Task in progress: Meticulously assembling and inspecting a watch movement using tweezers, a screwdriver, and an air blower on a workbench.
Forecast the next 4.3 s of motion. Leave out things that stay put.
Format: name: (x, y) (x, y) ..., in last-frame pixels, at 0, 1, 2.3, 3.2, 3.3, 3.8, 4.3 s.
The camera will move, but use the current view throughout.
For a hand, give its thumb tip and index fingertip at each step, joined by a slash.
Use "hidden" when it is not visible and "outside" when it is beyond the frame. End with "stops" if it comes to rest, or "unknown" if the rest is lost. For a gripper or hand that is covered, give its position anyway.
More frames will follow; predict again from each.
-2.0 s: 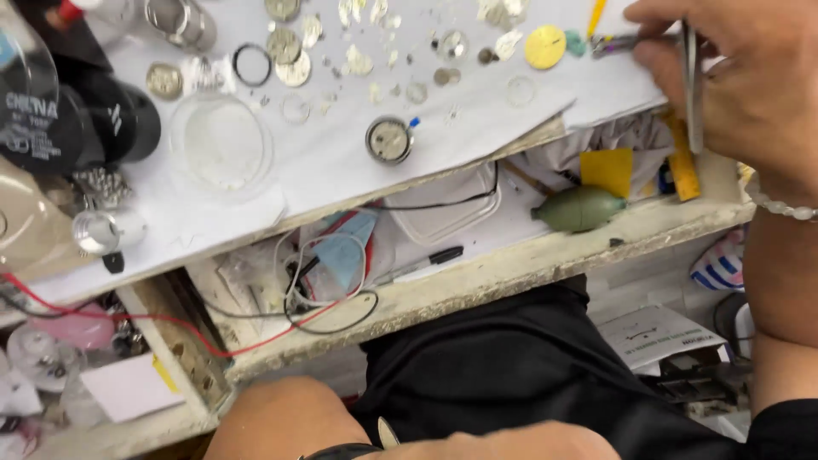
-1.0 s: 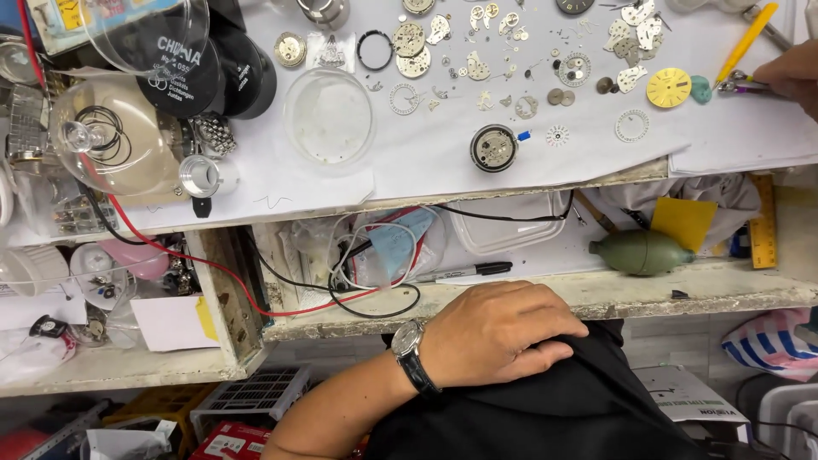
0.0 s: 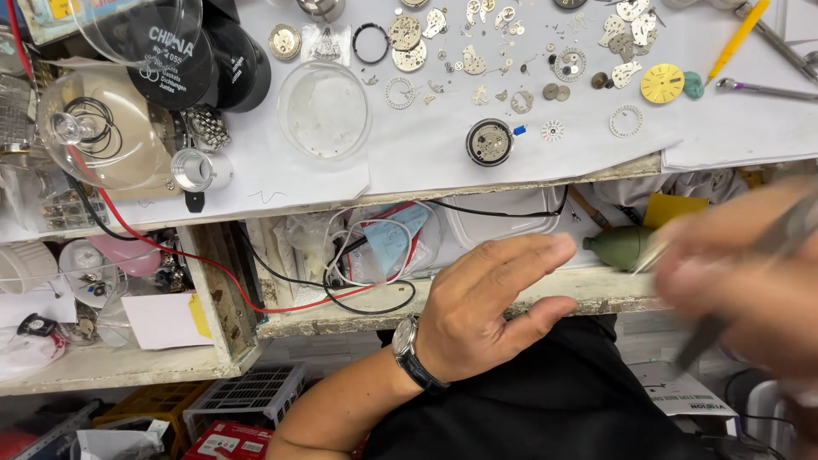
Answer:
steel tweezers: hidden (587, 251) (575, 247) (567, 243) (568, 243) (574, 244) (574, 242)
left hand: (566, 301)/(562, 251) (458, 149)/(456, 141) stops

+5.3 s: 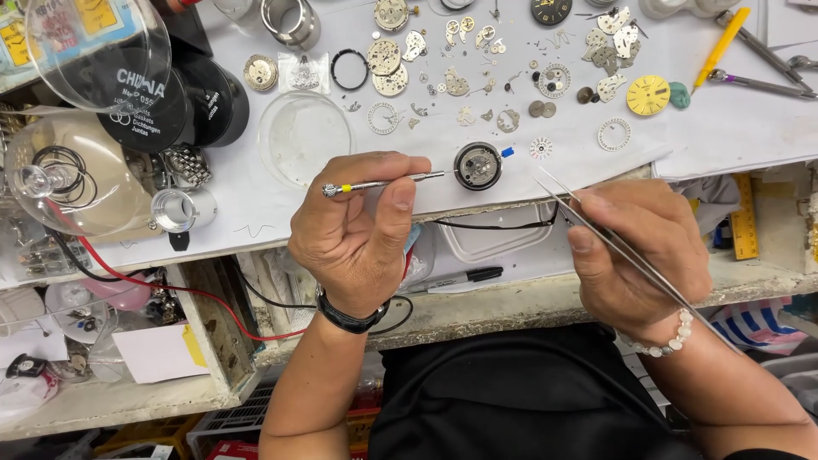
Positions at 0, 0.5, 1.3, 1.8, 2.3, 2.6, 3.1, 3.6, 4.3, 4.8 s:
steel tweezers: (635, 259) (627, 243) (796, 128) (796, 128) (796, 128) (796, 128) (796, 128) (796, 128) (796, 128) (780, 219)
yellow-banded precision screwdriver: (383, 183) (384, 179) (405, 167) (409, 161) (406, 160) (406, 162) (406, 163) (413, 162) (404, 148) (409, 163)
green rubber air blower: (575, 215) (575, 215) (575, 215) (625, 260) (603, 157) (450, 159) (507, 147) (498, 176) (616, 256) (616, 256)
left hand: (401, 180)/(401, 173) (405, 174)/(400, 163) (514, 201)/(414, 184) (499, 198)/(412, 189) (502, 195)/(405, 182) (494, 197)/(405, 182) (498, 197)/(420, 171) (494, 195)/(444, 153) (415, 164)/(431, 149) (416, 174)/(437, 151)
right hand: (582, 229)/(595, 204) (597, 230)/(609, 198) (649, 229)/(658, 225) (614, 278)/(608, 232) (511, 180)/(592, 187) (650, 111)/(539, 110) (705, 101)/(529, 114) (642, 237)/(530, 183) (807, 161)/(817, 143) unknown

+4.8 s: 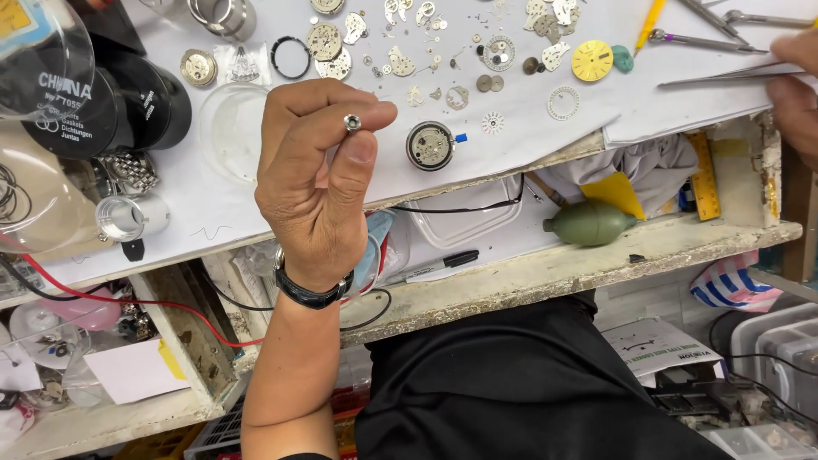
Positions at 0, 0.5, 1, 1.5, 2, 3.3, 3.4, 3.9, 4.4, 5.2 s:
steel tweezers: (730, 161) (725, 238) (597, 208) (586, 205) (591, 199) (547, 197) (539, 198) (520, 195) (522, 195) (668, 170)
yellow-banded precision screwdriver: (350, 126) (386, 130) (363, 120) (351, 122) (354, 125) (379, 139) (378, 138) (386, 138) (389, 136) (377, 137)
left hand: (357, 136)/(379, 113) (387, 129)/(393, 95) (385, 122)/(358, 115) (371, 123)/(353, 106) (371, 126)/(354, 105) (400, 141)/(387, 118) (399, 139)/(387, 116) (405, 139)/(392, 117) (406, 138)/(397, 117) (400, 133)/(380, 118)

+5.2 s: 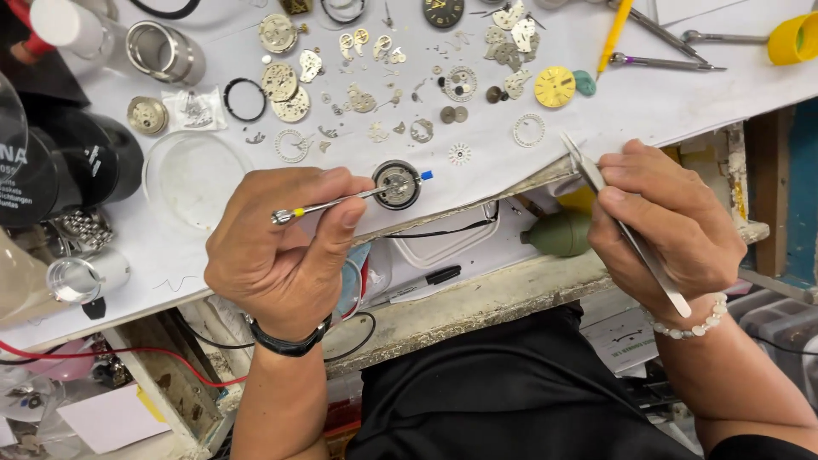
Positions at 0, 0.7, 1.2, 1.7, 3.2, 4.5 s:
steel tweezers: (626, 226) (618, 222) (610, 221) (638, 180) (622, 188) (623, 191)
yellow-banded precision screwdriver: (331, 203) (325, 204) (325, 205) (308, 208) stops
white date ring: (529, 130) (529, 130) (524, 129) (514, 103) (480, 156) (482, 161)
left hand: (355, 196)/(331, 183) (350, 195)/(328, 184) (347, 198)/(328, 189) (331, 202)/(312, 194) stops
right hand: (599, 194)/(609, 197) (593, 201)/(599, 203) (590, 207)/(593, 206) (616, 178)/(627, 159) (588, 196)/(597, 177) (585, 200)/(595, 180)

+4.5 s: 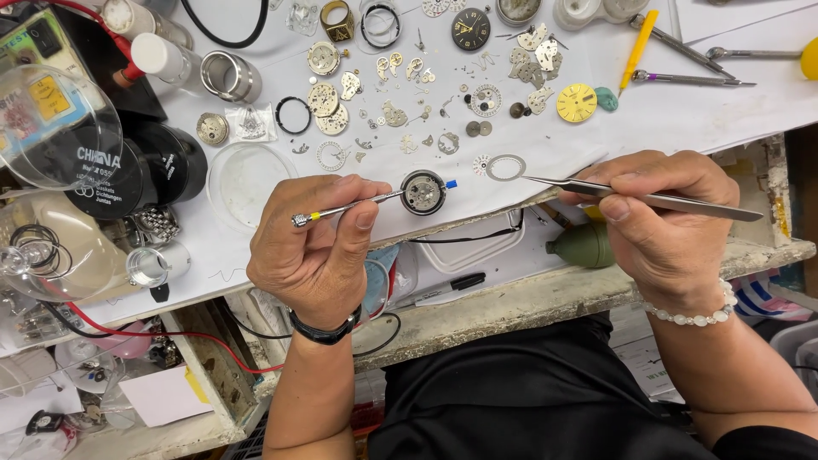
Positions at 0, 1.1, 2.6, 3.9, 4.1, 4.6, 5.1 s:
steel tweezers: (643, 198) (529, 275) (586, 196) (494, 55) (499, 54) (496, 60) (492, 59)
yellow-banded precision screwdriver: (349, 206) (302, 396) (289, 245) (302, 239) stops
white date ring: (506, 167) (430, 183) (333, 190) stops
left hand: (365, 200)/(351, 195) (356, 363)/(296, 386) (294, 243)/(278, 234) (315, 237)/(296, 224) stops
right hand: (604, 207)/(615, 187) (506, 260)/(505, 255) (562, 185)/(573, 164) (472, 26)/(456, 16) (478, 26)/(464, 21) (472, 31)/(461, 29) (473, 27)/(457, 29)

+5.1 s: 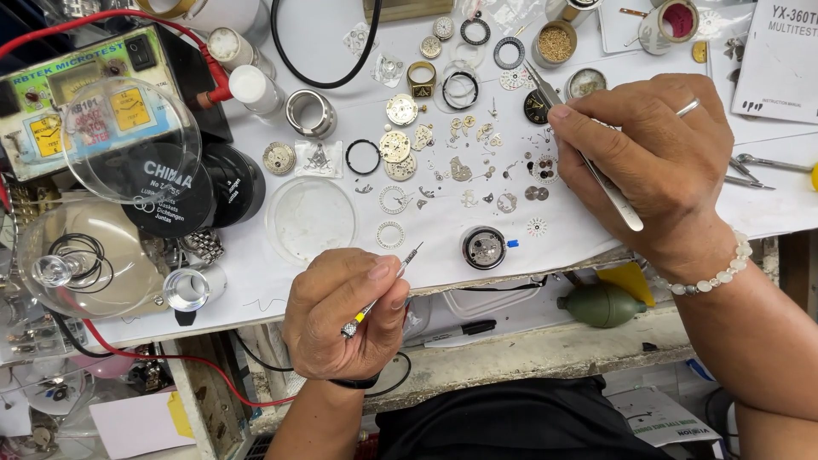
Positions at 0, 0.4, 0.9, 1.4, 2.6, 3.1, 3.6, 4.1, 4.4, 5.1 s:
steel tweezers: (582, 146) (579, 145) (573, 143) (687, 90) (703, 77) (655, 311) (581, 354) (575, 347) (633, 350) (737, 237)
yellow-banded precision screwdriver: (382, 289) (383, 289) (385, 289) (384, 288) (372, 298) (391, 377) (422, 380) (423, 361) stops
black date ring: (509, 52) (505, 51) (505, 51) (522, 36) (535, 52) (511, 268) (466, 331) (462, 324) (453, 328) (444, 334)
left hand: (393, 288)/(381, 277) (395, 287)/(383, 276) (397, 287)/(385, 274) (396, 286)/(383, 274) (371, 312)/(375, 281) (424, 385)/(432, 306) (451, 379)/(464, 329) (454, 361)/(464, 313) (448, 365)/(461, 320) (443, 360)/(456, 326)
right hand: (564, 114)/(558, 117) (564, 118)/(553, 115) (554, 119)/(545, 115) (634, 82)/(647, 64) (668, 72)/(678, 63) (646, 316)/(642, 300) (571, 355)/(565, 347) (563, 349)/(558, 343) (642, 342)/(617, 347) (730, 222)/(735, 218)

